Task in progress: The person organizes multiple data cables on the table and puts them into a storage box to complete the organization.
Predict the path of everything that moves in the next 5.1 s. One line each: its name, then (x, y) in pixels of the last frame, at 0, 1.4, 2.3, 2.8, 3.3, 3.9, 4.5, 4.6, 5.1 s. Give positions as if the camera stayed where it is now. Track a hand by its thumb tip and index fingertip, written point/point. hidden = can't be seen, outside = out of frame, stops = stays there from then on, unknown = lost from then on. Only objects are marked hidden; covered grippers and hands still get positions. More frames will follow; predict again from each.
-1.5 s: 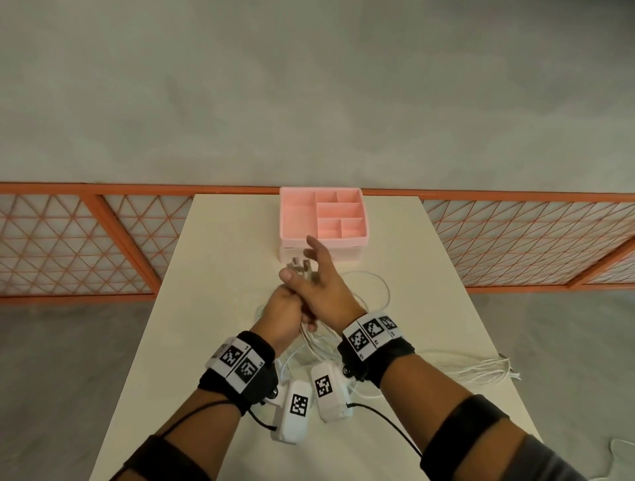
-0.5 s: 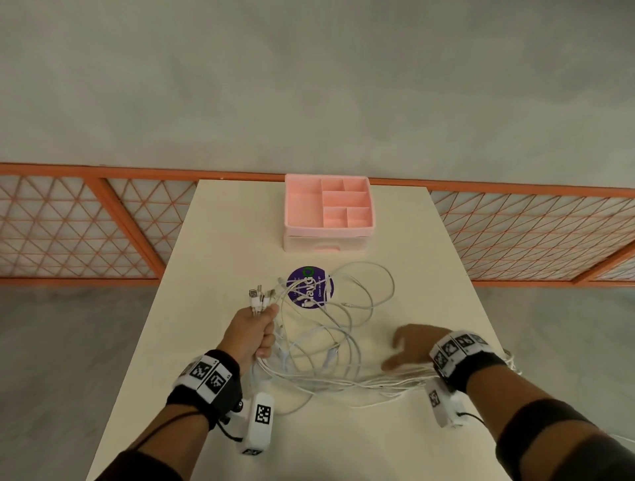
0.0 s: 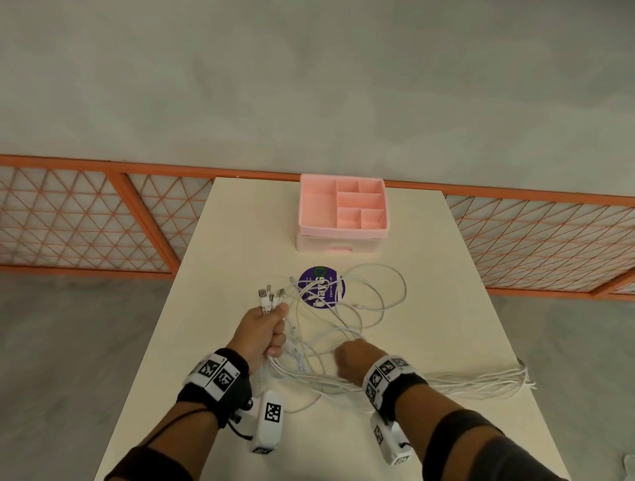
bundle of white data cables: (317, 382) (321, 334) (312, 313) (327, 309) (335, 323) (329, 316) (328, 348) (332, 347) (344, 333)
pale blue data cable: (310, 352) (306, 251) (328, 347) hidden hidden hidden hidden hidden (338, 281)
left hand: (285, 306)/(275, 317) (303, 263)/(309, 276) (284, 248)/(294, 259) (258, 234)/(266, 250) (276, 242)/(284, 260) (285, 235)/(294, 253) (271, 256)/(276, 275) (276, 255)/(278, 274) (329, 250)/(336, 260)
right hand: (342, 368)/(346, 369) (315, 261)/(301, 250) (322, 306)/(326, 314) (382, 289)/(377, 289) (379, 244)/(373, 241) (347, 309)/(332, 293) (416, 232)/(416, 243) (407, 239)/(401, 248) (333, 271)/(347, 288)

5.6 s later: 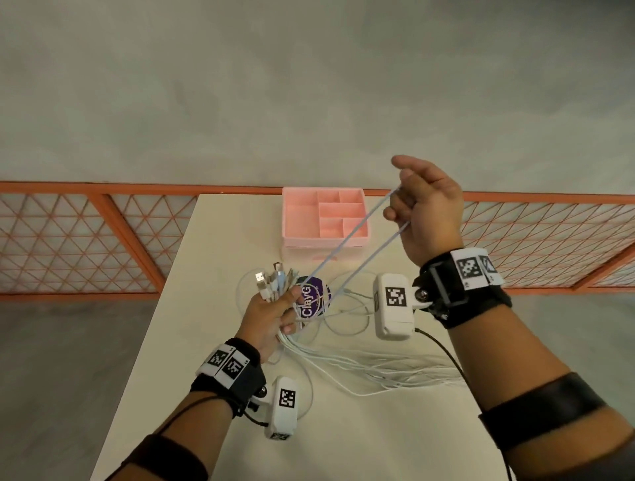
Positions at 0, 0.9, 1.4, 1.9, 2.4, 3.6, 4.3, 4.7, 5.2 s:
bundle of white data cables: (337, 362) (336, 358) (342, 360) (343, 347) (317, 295) (347, 371) (302, 373) (306, 373) (290, 332)
pale blue data cable: (382, 203) (357, 193) (449, 199) (412, 331) (434, 321) hidden hidden hidden hidden
left hand: (297, 290)/(297, 294) (300, 290)/(300, 296) (282, 288)/(282, 297) (283, 265)/(284, 281) (273, 212)/(279, 226) (298, 292)/(289, 311) (296, 324)/(305, 327) (303, 324)/(309, 324) (290, 293)/(290, 306)
right hand: (402, 178)/(392, 165) (372, 174)/(364, 190) (497, 190)/(485, 184) (473, 304)/(482, 323) (317, 315)/(326, 313) (454, 382)/(454, 366) (277, 296)/(274, 289) (289, 289)/(281, 285) (278, 344)/(284, 351)

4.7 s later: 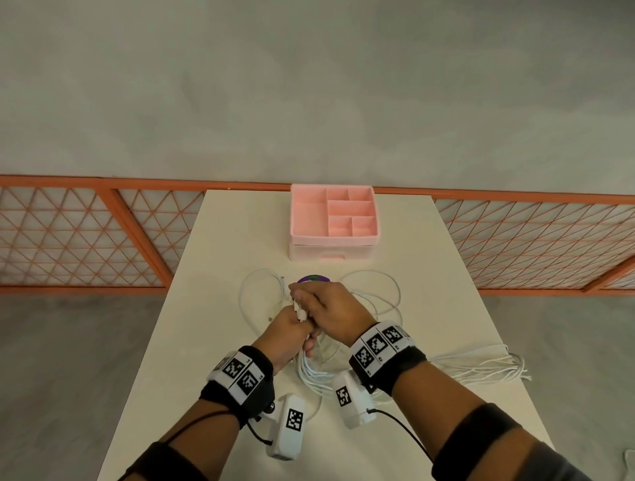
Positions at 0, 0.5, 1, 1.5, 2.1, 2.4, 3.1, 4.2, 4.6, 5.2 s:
bundle of white data cables: (316, 375) (299, 333) (300, 348) (311, 356) (325, 354) (331, 346) (320, 344) (314, 345) (310, 344) (315, 339)
white data cable: hidden hidden hidden (317, 310) (335, 231) (326, 266) (298, 288) hidden hidden hidden
left hand: (312, 325)/(318, 325) (300, 294)/(299, 307) (263, 307)/(267, 316) (265, 308)/(267, 318) (275, 298)/(278, 307) (280, 286)/(286, 296) (290, 288)/(300, 302) (302, 301)/(320, 303) (305, 298)/(323, 313) (275, 272)/(286, 288)
right hand: (299, 290)/(291, 285) (286, 345)/(293, 352) (296, 332)/(312, 349) (330, 312)/(321, 305) (356, 243)/(343, 242) (344, 270)/(330, 272) (294, 285)/(302, 303) (281, 285)/(288, 248) (284, 274)/(287, 270) (321, 334)/(332, 358)

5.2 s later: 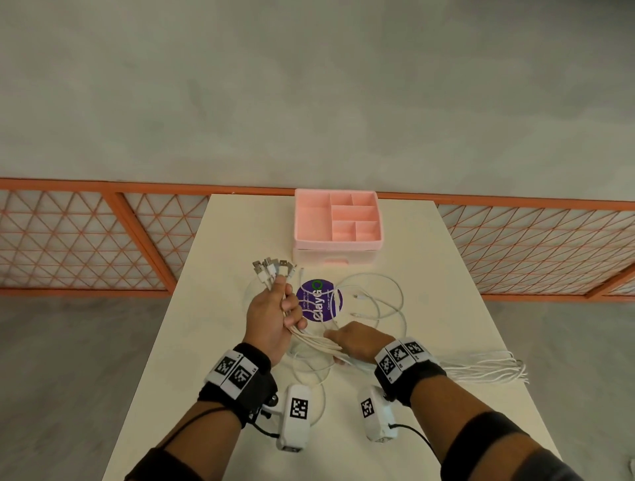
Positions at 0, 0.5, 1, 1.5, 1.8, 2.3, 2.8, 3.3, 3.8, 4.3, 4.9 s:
bundle of white data cables: (319, 343) (323, 353) (328, 350) (335, 355) (336, 363) (339, 357) (360, 366) (367, 365) (354, 355) (352, 324) (366, 388)
white data cable: hidden hidden (333, 322) (337, 288) (338, 292) (341, 286) (418, 227) (461, 334) (447, 312) hidden hidden
left hand: (281, 276)/(291, 292) (299, 280)/(302, 300) (308, 287)/(317, 290) (322, 290)/(328, 293) (316, 298)/(315, 301) (328, 297)/(329, 299) (324, 303)/(321, 299) (322, 278)/(322, 300) (322, 274)/(325, 290) (258, 250)/(270, 264) (289, 297)/(294, 312)
right hand: (325, 338)/(336, 363) (310, 331)/(322, 342) (326, 300)/(320, 303) (348, 302)/(337, 289) (322, 299)/(340, 307) (343, 290)/(338, 278) (443, 230)/(429, 231) (511, 327)/(494, 327) (328, 332)/(331, 304) (442, 356)/(452, 365) (513, 407)/(512, 382)

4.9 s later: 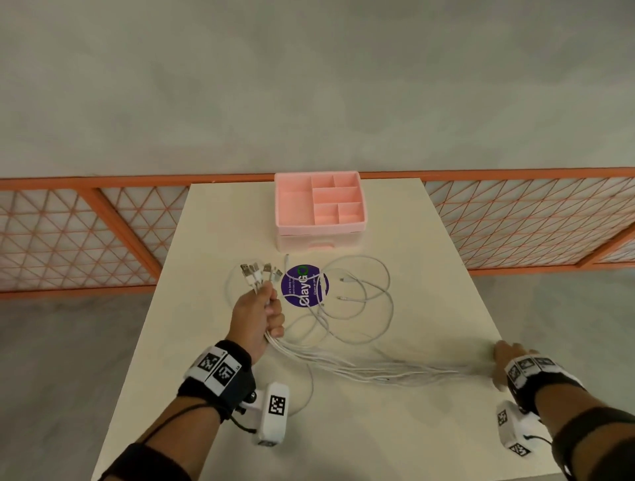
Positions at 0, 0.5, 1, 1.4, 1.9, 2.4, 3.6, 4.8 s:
bundle of white data cables: (352, 370) (325, 373) (318, 377) (328, 371) (316, 357) (299, 336) (332, 355) (339, 365)
white data cable: (372, 337) (372, 337) (365, 332) (357, 265) (265, 320) (302, 337) (331, 263) (347, 233)
left hand: (268, 285)/(273, 299) (262, 308)/(262, 323) (261, 309)/(261, 325) (267, 288)/(270, 310) (276, 278)/(283, 297) (257, 278)/(262, 291) (293, 284)/(292, 285) (297, 290)/(295, 292)
right hand: (499, 378)/(498, 354) (345, 310)/(339, 310) (389, 302)/(392, 292) (384, 265)/(379, 268) (287, 313)/(291, 323) (313, 331)/(319, 336) (367, 270)/(355, 248) (366, 216)/(364, 227)

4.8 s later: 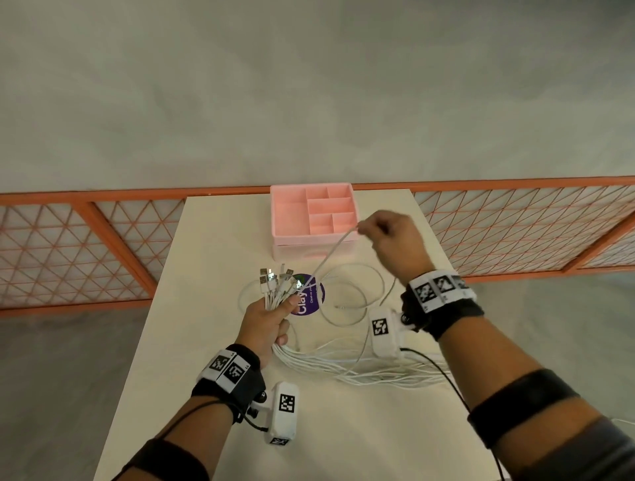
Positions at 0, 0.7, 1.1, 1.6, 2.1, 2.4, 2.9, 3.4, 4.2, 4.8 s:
bundle of white data cables: (337, 369) (343, 366) (338, 366) (352, 360) (303, 311) (318, 320) (370, 332) (360, 372) (314, 382) (324, 372)
white data cable: (349, 233) (335, 267) (337, 238) (484, 334) (478, 341) hidden hidden hidden hidden hidden
short white data cable: (300, 378) (300, 378) (300, 378) (300, 378) (300, 378) (300, 378) (300, 378) (300, 378) (285, 348) (276, 245)
left hand: (295, 297)/(293, 299) (308, 294)/(308, 294) (295, 296)/(296, 295) (263, 283)/(273, 296) (267, 239)/(280, 255) (216, 241)/(231, 255) (273, 272)/(280, 288) (270, 295)/(276, 309) (267, 318)/(272, 333) (270, 297)/(273, 315)
right hand: (360, 224)/(359, 234) (341, 279)/(340, 261) (351, 236)/(349, 249) (563, 275)/(566, 285) (292, 325)/(301, 327) (388, 350)/(395, 353) (494, 320)/(501, 330) (480, 373)/(477, 361) (316, 361)/(315, 355) (316, 224)/(318, 228)

